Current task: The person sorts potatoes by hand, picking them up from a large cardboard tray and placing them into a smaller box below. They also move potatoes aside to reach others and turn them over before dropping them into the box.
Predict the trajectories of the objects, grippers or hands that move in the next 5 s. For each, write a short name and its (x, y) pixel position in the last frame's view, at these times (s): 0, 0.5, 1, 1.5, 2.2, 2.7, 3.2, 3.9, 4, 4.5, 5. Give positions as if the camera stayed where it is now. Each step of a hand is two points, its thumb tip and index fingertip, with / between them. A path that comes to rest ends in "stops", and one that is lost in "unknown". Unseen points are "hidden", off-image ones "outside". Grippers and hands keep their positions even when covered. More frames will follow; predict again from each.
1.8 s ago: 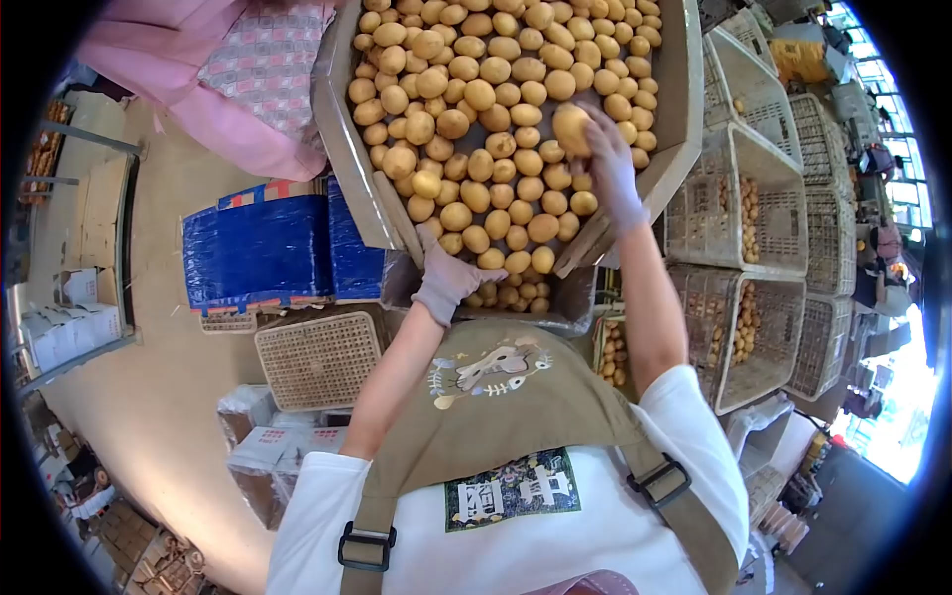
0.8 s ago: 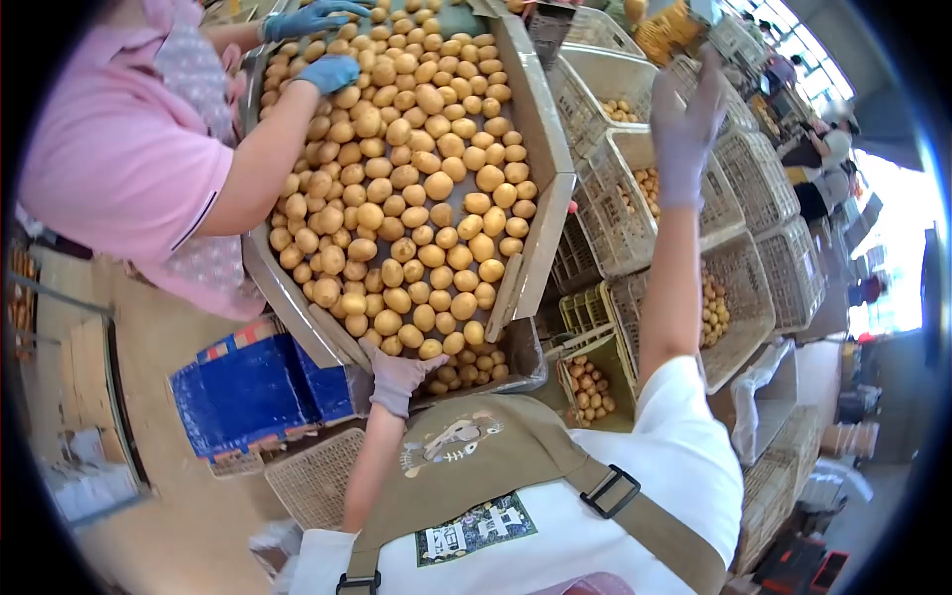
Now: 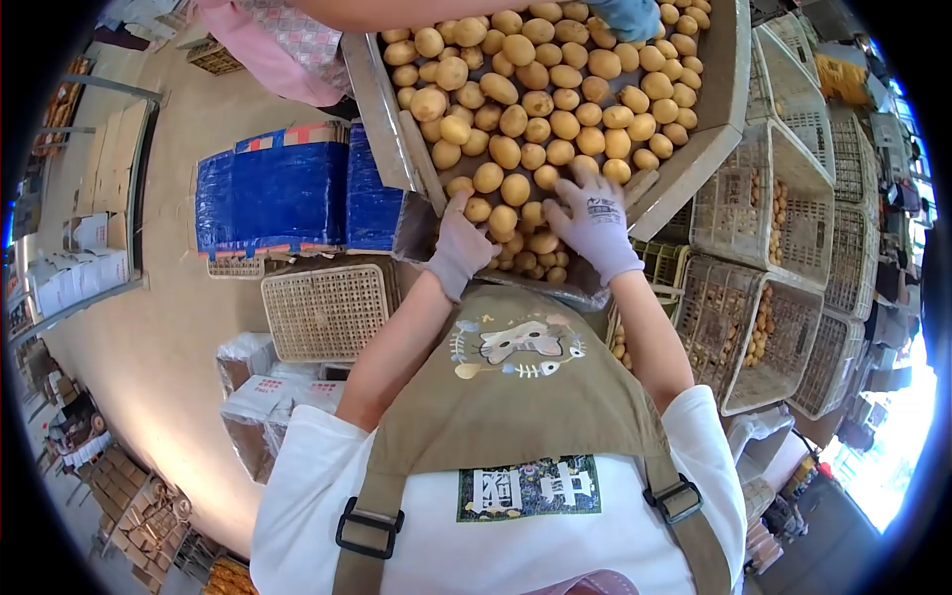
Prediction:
yellow potato: hidden hidden hidden hidden hidden hidden (619, 158) (668, 311) (651, 340) hidden hidden
yellow potato: hidden hidden hidden hidden hidden hidden (635, 199) (663, 328) (654, 359) hidden hidden
left hand: (454, 184)/(486, 184) (452, 175)/(508, 176) (452, 175)/(504, 175) (457, 167)/(511, 166) (448, 168)/(504, 164) (446, 168)/(501, 161) (453, 167)/(504, 162) (452, 166)/(505, 162) (455, 167)/(507, 164) (450, 167)/(505, 164) (473, 170)/(512, 165)
right hand: (550, 209)/(557, 189) (547, 224)/(544, 193) (617, 109)/(631, 84) (601, 161)/(603, 124) (518, 114)/(524, 95) (558, 91)/(561, 60) (648, 166)/(629, 131) (667, 315)/(674, 296) (672, 307)/(678, 292) (605, 84)/(624, 63) (683, 294)/(693, 272)

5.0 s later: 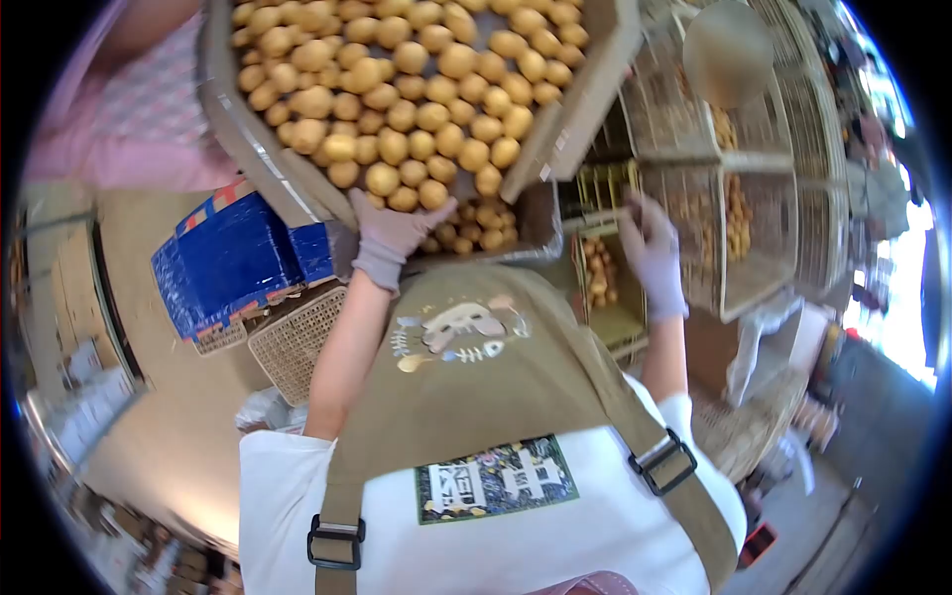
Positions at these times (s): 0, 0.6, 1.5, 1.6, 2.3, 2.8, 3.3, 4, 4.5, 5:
yellow potato: hidden hidden hidden hidden hidden (425, 164) (790, 334) hidden hidden hidden
left hand: (364, 178)/(407, 155) (396, 193)/(407, 162) (358, 184)/(406, 170) (353, 186)/(404, 173) (347, 183)/(407, 177) (363, 179)/(433, 171) (388, 166)/(433, 156) (379, 193)/(409, 177) (366, 189)/(412, 172) (360, 190)/(411, 173)
right hand: (627, 219)/(631, 193) (459, 187)/(461, 151) (434, 212)/(418, 179) (430, 215)/(418, 187) (453, 221)/(437, 195) (429, 167)/(418, 142) (789, 314)/(780, 299) (405, 189)/(398, 170) (410, 144)/(408, 136) (427, 121)/(412, 90)

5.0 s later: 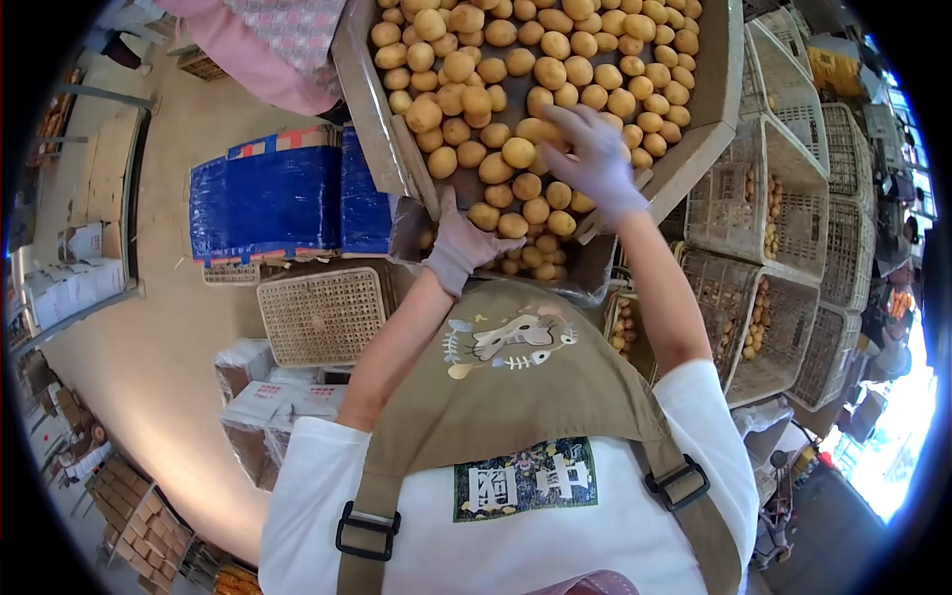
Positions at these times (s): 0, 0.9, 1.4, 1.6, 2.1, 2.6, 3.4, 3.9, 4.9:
large oval yellow potato: (518, 152) (518, 152) (494, 191) (516, 179) (461, 194) (522, 194) (573, 206) (586, 213) (665, 183)
left hand: (450, 182)/(499, 184) (445, 185)/(492, 184) (447, 188)/(494, 188) (454, 186)/(504, 181) (456, 197)/(492, 189) (469, 188)/(513, 183) (539, 234)/(525, 185) (521, 222)/(527, 191) (470, 184)/(511, 180)
right hand: (549, 144)/(547, 112) (543, 203)/(542, 176) (494, 199)/(496, 173) (548, 175)/(528, 160) (452, 213)/(457, 177) (524, 219)/(516, 161) (596, 188)/(564, 172) (566, 240)/(582, 177) (669, 201)/(684, 157)

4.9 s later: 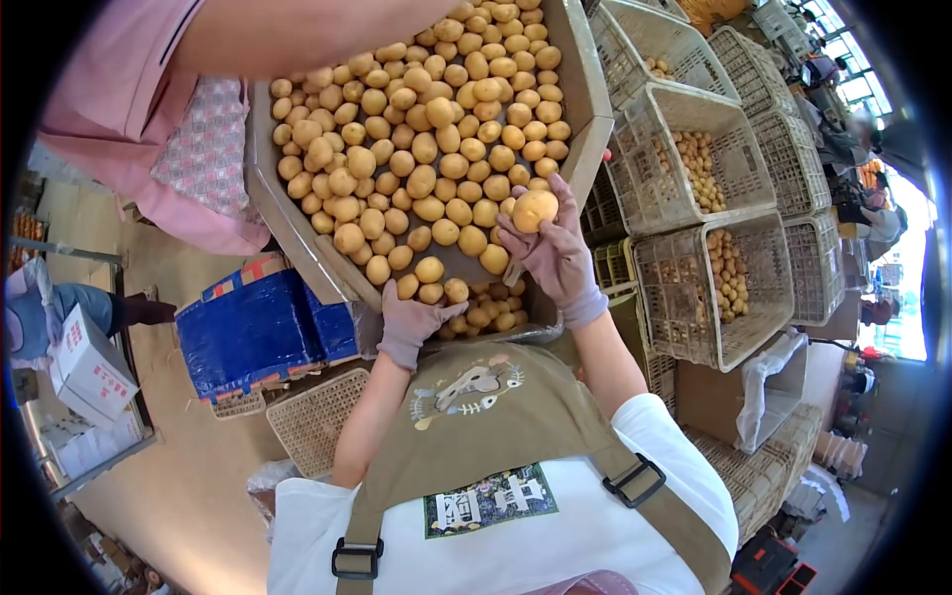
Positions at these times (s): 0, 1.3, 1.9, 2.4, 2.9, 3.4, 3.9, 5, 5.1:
large oval yellow potato: (534, 211) (839, 346) hidden hidden hidden hidden hidden hidden hidden
yellow potato: hidden hidden hidden hidden hidden hidden (453, 229) (775, 331) (799, 381)
left hand: (397, 273)/(432, 257) (394, 271)/(431, 259) (398, 280)/(422, 272) (375, 273)/(414, 261) (392, 272)/(420, 261) unknown
right hand: (546, 223)/(552, 177) (811, 200)/(826, 143) (487, 263)/(485, 235) (450, 282)/(446, 255) (451, 249)/(444, 221) (452, 283)/(443, 261) (451, 260)/(447, 247) (786, 347)/(763, 317) (788, 367)/(777, 341)

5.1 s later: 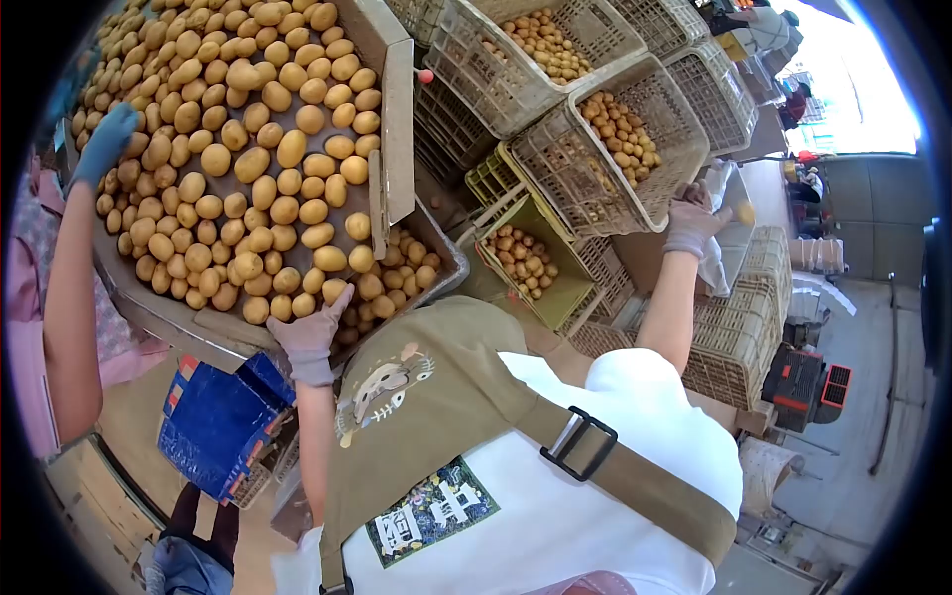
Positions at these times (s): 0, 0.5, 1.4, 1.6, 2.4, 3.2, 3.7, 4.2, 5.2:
left hand: (262, 302)/(296, 265) (267, 314)/(297, 270) (279, 306)/(313, 275) (280, 302)/(309, 280) (287, 298)/(302, 257) (273, 315)/(305, 269) stops
right hand: (726, 203)/(702, 181) (344, 287)/(320, 263) (323, 263)/(303, 241) (299, 226)/(283, 204) (657, 157)/(643, 144) (297, 209)/(290, 176) (239, 192)/(228, 172) (254, 211)/(237, 187) (299, 159)/(283, 151)

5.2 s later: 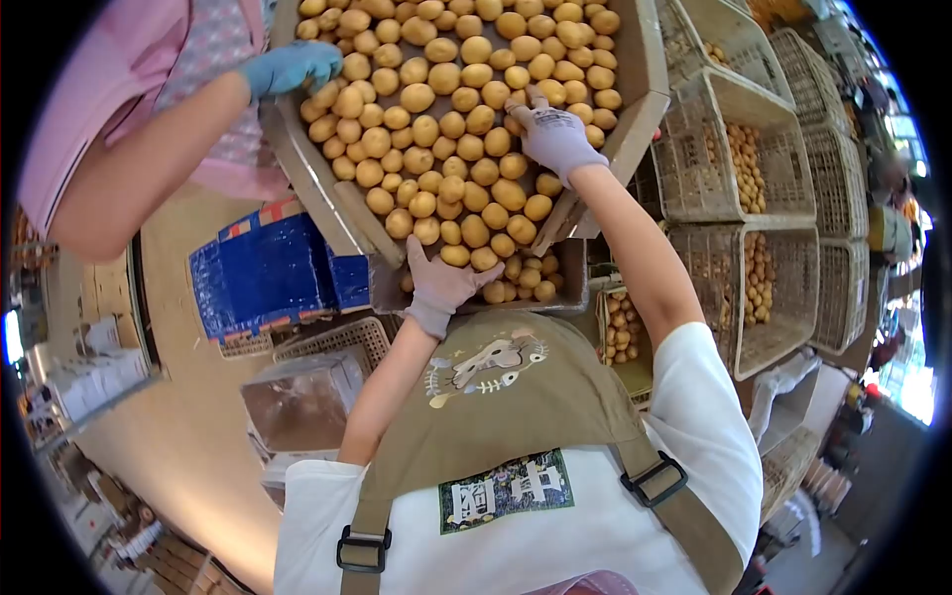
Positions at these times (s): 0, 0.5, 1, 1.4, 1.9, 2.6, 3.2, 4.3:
yellow potato: (519, 116) (744, 119) hidden hidden hidden hidden hidden hidden
left hand: (408, 230)/(466, 213) (410, 235)/(464, 208) (411, 238)/(446, 229) (391, 218)/(443, 203) (390, 229)/(450, 209) (388, 222)/(451, 218) (396, 236)/(444, 235) (327, 436)/(323, 443)
right hand: (529, 125)/(515, 107) (682, 136)/(698, 107) (492, 248)/(481, 220) (508, 237)/(501, 212) (402, 210)/(389, 179) (388, 201)/(386, 181) (431, 248)/(413, 213) (430, 249)/(412, 221)

